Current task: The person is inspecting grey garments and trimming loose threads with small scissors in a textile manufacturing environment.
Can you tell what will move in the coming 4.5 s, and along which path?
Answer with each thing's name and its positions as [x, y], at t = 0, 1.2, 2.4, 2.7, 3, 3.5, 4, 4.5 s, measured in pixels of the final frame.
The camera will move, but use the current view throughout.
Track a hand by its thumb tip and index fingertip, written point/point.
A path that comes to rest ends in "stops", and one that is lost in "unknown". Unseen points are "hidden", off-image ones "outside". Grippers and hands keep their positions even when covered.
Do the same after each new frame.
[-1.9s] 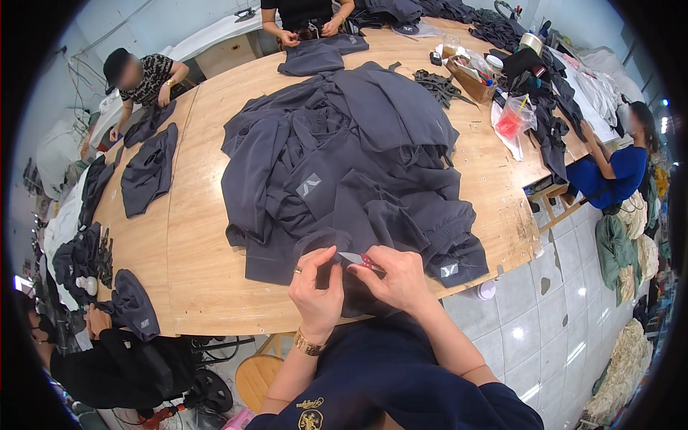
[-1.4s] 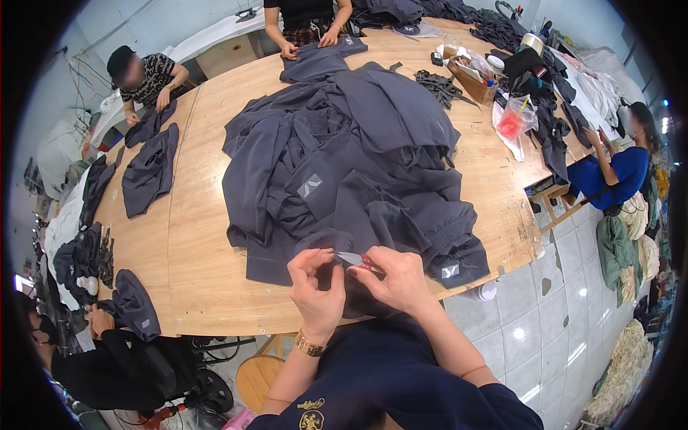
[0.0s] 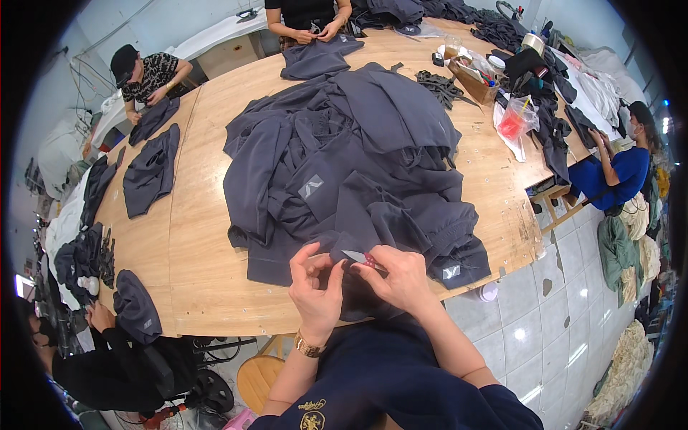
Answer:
small red-handled thread scissors: [365, 259] [364, 262] [382, 229] [406, 215] [406, 213] [402, 213] [411, 211] [358, 243]
grey garment: [361, 245] [361, 246] [361, 252] [367, 266] [364, 264] [361, 266] [363, 267] [356, 266]
left hand: [340, 264]/[317, 245] [339, 266]/[318, 248] [356, 271]/[342, 254] [330, 273]/[318, 261] [326, 275]/[331, 264] [305, 258]/[316, 258] [339, 298]/[342, 296] [341, 296]/[352, 275]
right hand: [356, 267]/[378, 267] [355, 272]/[376, 269] [366, 246]/[380, 242] [381, 231]/[397, 234] [382, 229]/[399, 231] [382, 227]/[394, 227] [391, 223]/[401, 225] [347, 263]/[363, 248]

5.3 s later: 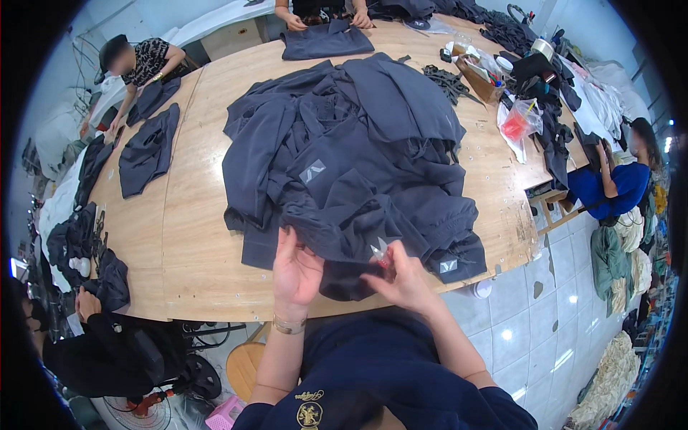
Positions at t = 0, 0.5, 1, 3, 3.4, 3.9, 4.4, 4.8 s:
small red-handled thread scissors: [383, 256] [417, 242] [362, 227] [373, 249] stops
grey garment: [344, 245] [362, 221] [346, 222] [352, 230] stops
left hand: [288, 230]/[297, 213] [315, 236]/[329, 226] [317, 239]/[323, 220] [331, 237]/[340, 232] stops
right hand: [367, 275]/[387, 258] [399, 230]/[412, 239] [348, 237]/[372, 224] [366, 259]/[386, 258] stops

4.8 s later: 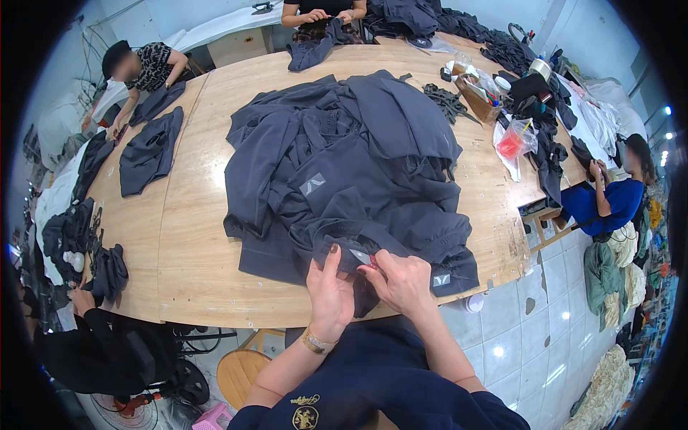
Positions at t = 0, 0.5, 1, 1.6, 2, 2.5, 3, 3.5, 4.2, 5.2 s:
small red-handled thread scissors: [369, 259] [370, 260] [369, 260] [369, 260] [368, 260] [370, 262] [373, 257] [379, 246] stops
grey garment: [353, 240] [351, 240] [351, 240] [350, 240] [351, 240] [351, 240] [351, 240] [350, 254] [353, 275] [346, 276]
left hand: [332, 249]/[336, 243] [334, 248]/[333, 243] [334, 249]/[332, 243] [332, 249]/[331, 241] [332, 250]/[332, 241] [333, 248]/[333, 242] [332, 249]/[331, 242] [319, 245]/[325, 239] [319, 232]/[351, 256] [346, 274]/[337, 266]
right hand: [361, 269]/[382, 270] [361, 271]/[385, 272] [361, 271]/[384, 271] [361, 271]/[383, 271] [360, 270]/[382, 271] [360, 273]/[383, 272] [363, 267]/[383, 267] [363, 254]/[362, 240] [360, 268]/[356, 247] [357, 254]/[354, 259]

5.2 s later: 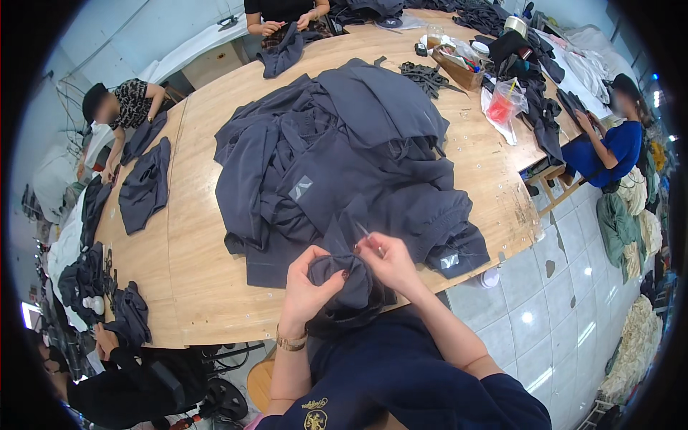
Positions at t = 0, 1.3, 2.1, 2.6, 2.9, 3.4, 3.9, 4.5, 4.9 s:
small red-handled thread scissors: [371, 241] [361, 258] [363, 261] [362, 264] [362, 264] [362, 263] [367, 241] [370, 224] [363, 231]
left hand: [345, 273]/[335, 266] [345, 268]/[337, 268] [349, 274]/[338, 272] [350, 277]/[339, 273] [352, 277]/[340, 271] [350, 278]/[337, 270] [353, 269]/[339, 261] [346, 254]/[321, 226] [299, 284]/[287, 280]
right hand: [356, 250]/[353, 256] [358, 270]/[379, 264] [360, 274]/[381, 262] [362, 277]/[380, 265] [359, 277]/[381, 265] [359, 276]/[379, 267] [353, 258]/[365, 243] [351, 252]/[372, 238] [344, 255]/[359, 246]

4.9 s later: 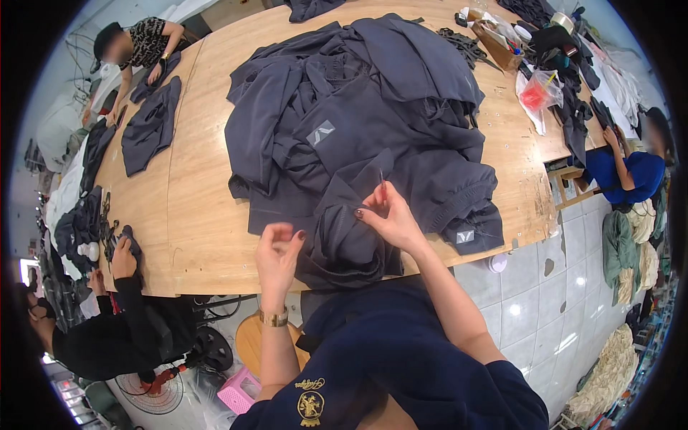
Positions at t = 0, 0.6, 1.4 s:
small red-handled thread scissors: [383, 188] [417, 176] [464, 181]
left hand: [306, 237]/[292, 232] [315, 251]/[306, 236] [277, 229]/[287, 240]
right hand: [359, 212]/[376, 204] [381, 196]/[402, 193] [443, 172]/[456, 181]

